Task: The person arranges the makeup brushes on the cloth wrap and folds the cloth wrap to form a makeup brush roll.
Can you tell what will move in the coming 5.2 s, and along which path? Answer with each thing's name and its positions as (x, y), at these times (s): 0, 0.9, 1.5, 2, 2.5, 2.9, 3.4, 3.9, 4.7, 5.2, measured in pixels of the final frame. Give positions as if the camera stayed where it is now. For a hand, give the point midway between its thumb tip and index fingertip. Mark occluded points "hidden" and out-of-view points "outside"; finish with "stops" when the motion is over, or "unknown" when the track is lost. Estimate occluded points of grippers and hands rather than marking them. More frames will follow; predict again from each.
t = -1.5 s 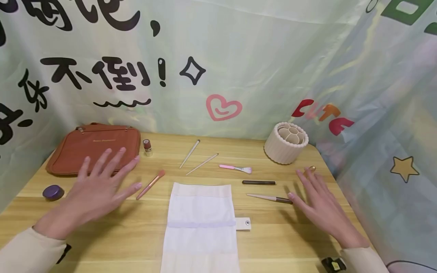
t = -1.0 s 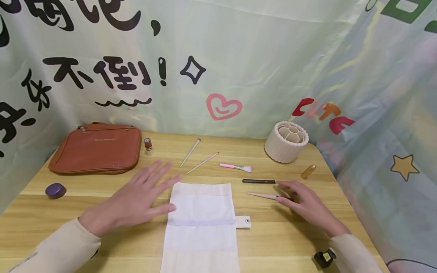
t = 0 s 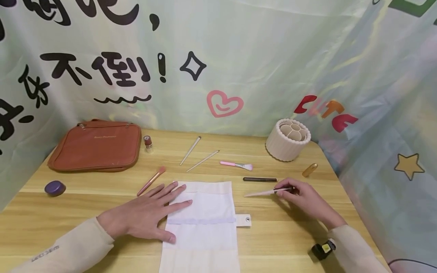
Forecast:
beige brush with dark head: (270, 192) (246, 179) (233, 189) (228, 211) (230, 222) (229, 229) stops
black makeup brush: (259, 179) (259, 179) (259, 179) (259, 179) (259, 179) (259, 179) (259, 179) (259, 180) (258, 180) (244, 175)
right hand: (281, 192) (255, 167) (239, 171) (231, 190) (233, 202) (231, 211) (250, 184) (272, 181) (273, 184) (259, 166)

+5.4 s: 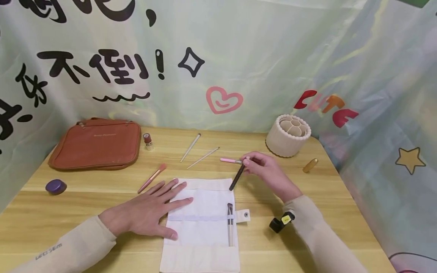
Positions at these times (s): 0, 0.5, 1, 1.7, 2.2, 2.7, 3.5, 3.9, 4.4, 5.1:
black makeup brush: (238, 174) (222, 193) (221, 209) (220, 225) (222, 229) stops
light pink brush with silver ferrule: (236, 161) (236, 161) (236, 161) (236, 161) (236, 161) (236, 161) (236, 161) (235, 163) (225, 164) (219, 186)
right hand: (247, 162) (225, 176) (221, 192) (223, 206) (224, 212) (226, 213) (249, 161) (249, 166) (239, 164) (226, 175)

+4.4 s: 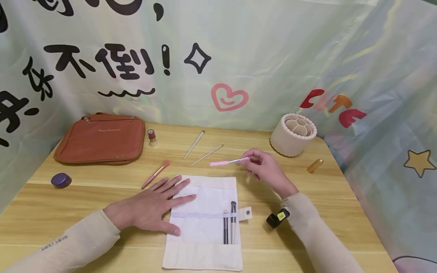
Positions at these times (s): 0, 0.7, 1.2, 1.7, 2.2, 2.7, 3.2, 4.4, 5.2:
light pink brush with silver ferrule: (230, 162) (223, 184) (220, 203) (217, 222) (217, 226) stops
rose gold blush brush: (156, 174) (156, 174) (156, 174) (156, 174) (156, 174) (156, 174) (156, 174) (159, 168) (185, 176)
right hand: (244, 162) (230, 174) (224, 190) (219, 211) (217, 213) (215, 214) (214, 222) unknown

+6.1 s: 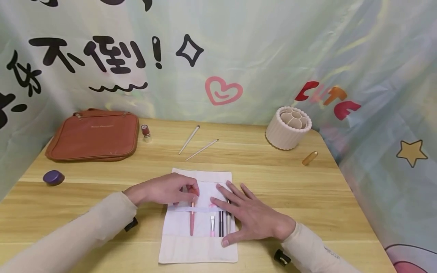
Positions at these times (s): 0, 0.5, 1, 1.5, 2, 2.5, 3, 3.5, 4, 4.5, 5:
rose gold blush brush: (193, 212) (192, 220) stops
thin white detail brush: (202, 149) (202, 149) (202, 149) (202, 149) (202, 149) (204, 151) (206, 151) (199, 149) (188, 168) (187, 186) (178, 179)
left hand: (200, 201) (197, 206) (196, 208) (197, 184) (208, 148) (213, 149) (213, 151) (209, 138) (196, 149) (192, 171) (184, 164)

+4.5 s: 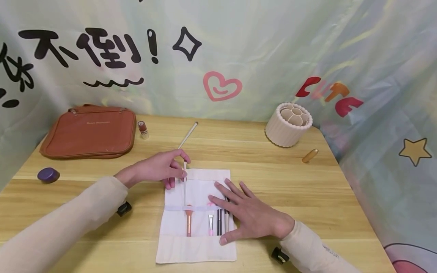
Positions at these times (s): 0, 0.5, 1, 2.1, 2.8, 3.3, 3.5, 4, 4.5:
thin white detail brush: (185, 184) (175, 177) (177, 209) stops
white eyeshadow brush: (188, 136) (188, 136) (188, 136) (188, 136) (188, 136) (188, 138) (190, 137) (199, 139) (198, 158)
left hand: (190, 169) (182, 162) (185, 194) (186, 165) (197, 130) (194, 132) (195, 133) (205, 138) (208, 143)

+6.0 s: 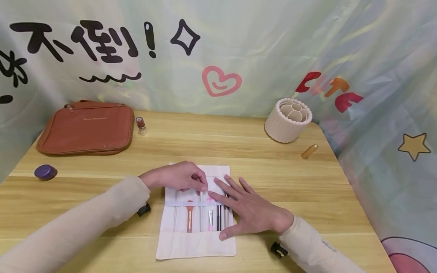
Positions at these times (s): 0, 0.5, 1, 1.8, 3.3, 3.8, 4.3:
white cloth brush wrap: (197, 207) (197, 207) (197, 207) (203, 208) (206, 184) (206, 173) (207, 174)
left hand: (209, 193) (208, 190) (201, 178) (190, 180) (194, 175) (189, 174) unknown

